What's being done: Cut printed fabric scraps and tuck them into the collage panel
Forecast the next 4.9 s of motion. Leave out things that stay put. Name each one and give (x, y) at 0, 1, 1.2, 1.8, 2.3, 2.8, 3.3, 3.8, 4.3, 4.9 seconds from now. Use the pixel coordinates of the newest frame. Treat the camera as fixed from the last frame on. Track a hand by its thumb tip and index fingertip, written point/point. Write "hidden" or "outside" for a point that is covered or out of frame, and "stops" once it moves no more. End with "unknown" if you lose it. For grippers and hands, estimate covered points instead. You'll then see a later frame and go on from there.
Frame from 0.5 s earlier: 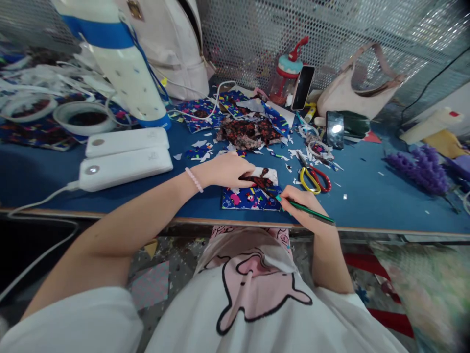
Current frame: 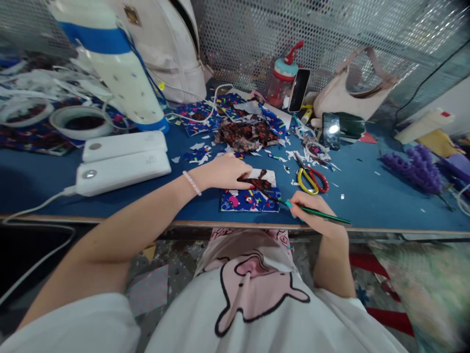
green pen-shaped craft tool: (316, 212) (318, 217) (308, 214) (310, 203) (289, 166) stops
blue cartoon-print fabric scrap: (236, 103) (236, 103) (236, 103) (236, 103) (236, 103) (224, 84) (231, 90) (280, 83) (249, 96) (234, 117)
left hand: (250, 186)/(239, 181) (248, 178)/(242, 174) (247, 179)/(245, 167) (248, 176)/(245, 170) (250, 173)/(249, 170) (250, 175)/(247, 175) (239, 157)/(242, 144) (238, 155)/(237, 145) (241, 153)/(242, 136) (231, 142)/(232, 116)
right hand: (288, 204)/(293, 213) (299, 204)/(291, 206) (296, 201)/(290, 194) (302, 194)/(294, 184) (285, 142)/(273, 141) (244, 83)/(249, 98) (247, 99)/(245, 99) (293, 89)/(285, 81) (255, 126)/(241, 116) (242, 137)/(240, 141)

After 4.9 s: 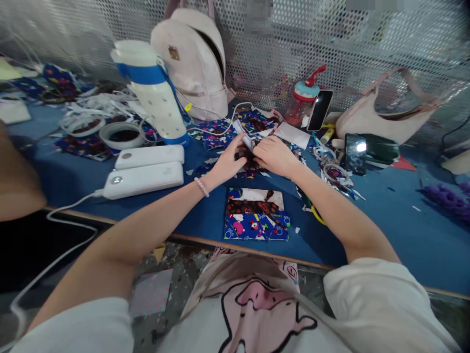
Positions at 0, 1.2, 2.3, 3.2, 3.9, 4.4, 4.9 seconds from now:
blue cartoon-print fabric scrap: (245, 140) (263, 152) (254, 144) (253, 147) (251, 149) (252, 155) (252, 155)
left hand: (244, 160)/(247, 135) (255, 163)/(256, 151) (243, 150)/(247, 134) (246, 153)/(249, 139) (244, 165)/(247, 136) (271, 253)/(286, 226) (267, 249)/(282, 246)
right hand: (255, 156)/(253, 159) (272, 139)/(271, 140) (268, 143)/(261, 143) (261, 158)/(254, 137) (270, 150)/(266, 151) (313, 181)/(317, 189) (298, 198)/(296, 202)

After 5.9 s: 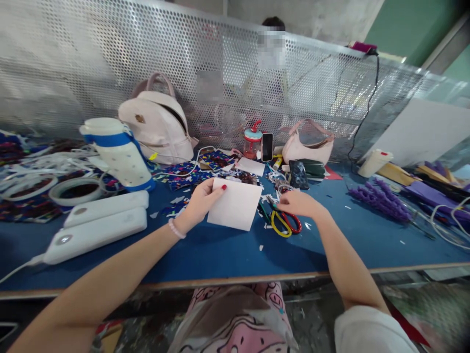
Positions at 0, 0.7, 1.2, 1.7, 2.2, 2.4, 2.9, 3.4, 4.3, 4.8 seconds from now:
red and yellow handled scissors: (282, 219) (284, 192) (278, 199) (274, 197) (265, 187) (264, 188) (264, 190) (262, 190) (259, 193) (259, 193)
left hand: (230, 187)/(224, 188) (228, 191)/(225, 187) (227, 193)/(225, 191) (230, 197)/(230, 195) (223, 192)/(224, 188) (220, 189)/(222, 188) (226, 187)/(224, 189) (223, 185)/(226, 189) (230, 188)/(228, 192) (230, 186)/(227, 192)
right hand: (276, 205)/(283, 210) (280, 195)/(283, 189) (270, 207)/(269, 196) (269, 204)/(268, 192) (265, 194)/(265, 186) (265, 195)/(265, 188) (263, 196)/(265, 189) (263, 197)/(264, 190) (262, 199)/(266, 194) (261, 199)/(264, 194)

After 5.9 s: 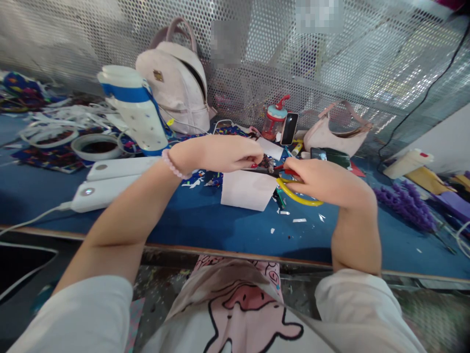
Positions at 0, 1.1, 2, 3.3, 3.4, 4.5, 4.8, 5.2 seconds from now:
red and yellow handled scissors: (283, 176) (285, 177) (283, 178) (278, 179) (278, 179) (276, 180) stops

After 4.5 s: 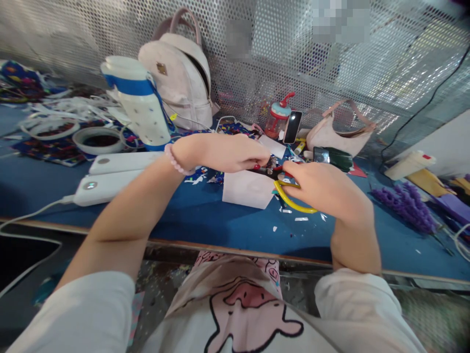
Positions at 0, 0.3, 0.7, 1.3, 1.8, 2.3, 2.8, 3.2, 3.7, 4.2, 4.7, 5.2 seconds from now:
red and yellow handled scissors: (281, 178) (280, 178) (279, 178) (278, 177) (278, 175) (275, 174) (273, 174) (270, 172) stops
left hand: (257, 164)/(252, 171) (257, 164)/(252, 172) (258, 165)/(253, 173) (258, 164)/(252, 171) (252, 164)/(247, 167) (252, 161)/(247, 166) (252, 161)/(246, 166) (252, 161)/(247, 166) (252, 161)/(248, 166) (241, 159)/(238, 163) stops
right hand: (286, 182)/(288, 179) (286, 182)/(288, 178) (286, 183)/(287, 180) (284, 181)/(288, 180) (282, 181)/(287, 178) (283, 178)/(286, 179) (280, 177)/(283, 178) (276, 177)/(282, 179) (278, 175)/(280, 177) (276, 175)/(277, 174) (275, 174)/(279, 177) (270, 175)/(277, 175)

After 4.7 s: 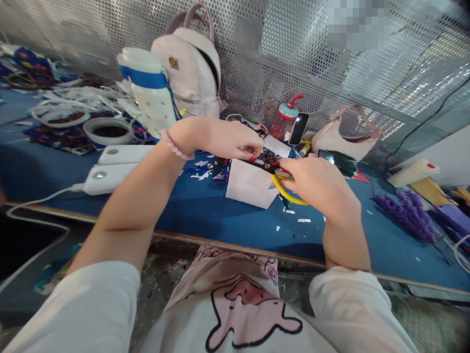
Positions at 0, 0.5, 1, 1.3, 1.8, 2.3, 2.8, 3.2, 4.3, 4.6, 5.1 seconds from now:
fabric collage panel with white backing: (252, 183) (251, 183) (250, 182) (250, 182) (253, 182) (259, 184) (265, 208) (264, 211) (251, 224) stops
red and yellow handled scissors: (278, 173) (276, 172) (275, 171) (274, 171) (277, 170) (291, 169) (309, 181) (306, 186) stops
left hand: (251, 156)/(246, 161) (253, 158)/(247, 163) (254, 157)/(248, 161) (255, 156)/(248, 161) (233, 127)/(237, 133) (248, 168)/(242, 165) (250, 225)/(266, 222) (245, 241)/(262, 224) (243, 233)/(257, 208) (242, 234)/(255, 206) (245, 223)/(253, 209)
right hand: (283, 174)/(286, 177) (278, 175)/(284, 175) (280, 175)/(283, 173) (274, 176)/(283, 173) (274, 174)/(284, 172) (277, 169)/(293, 176) (299, 181)/(306, 185) (302, 186)/(307, 188) (273, 202)/(264, 201) (273, 202)/(264, 202) (271, 207)/(260, 205)

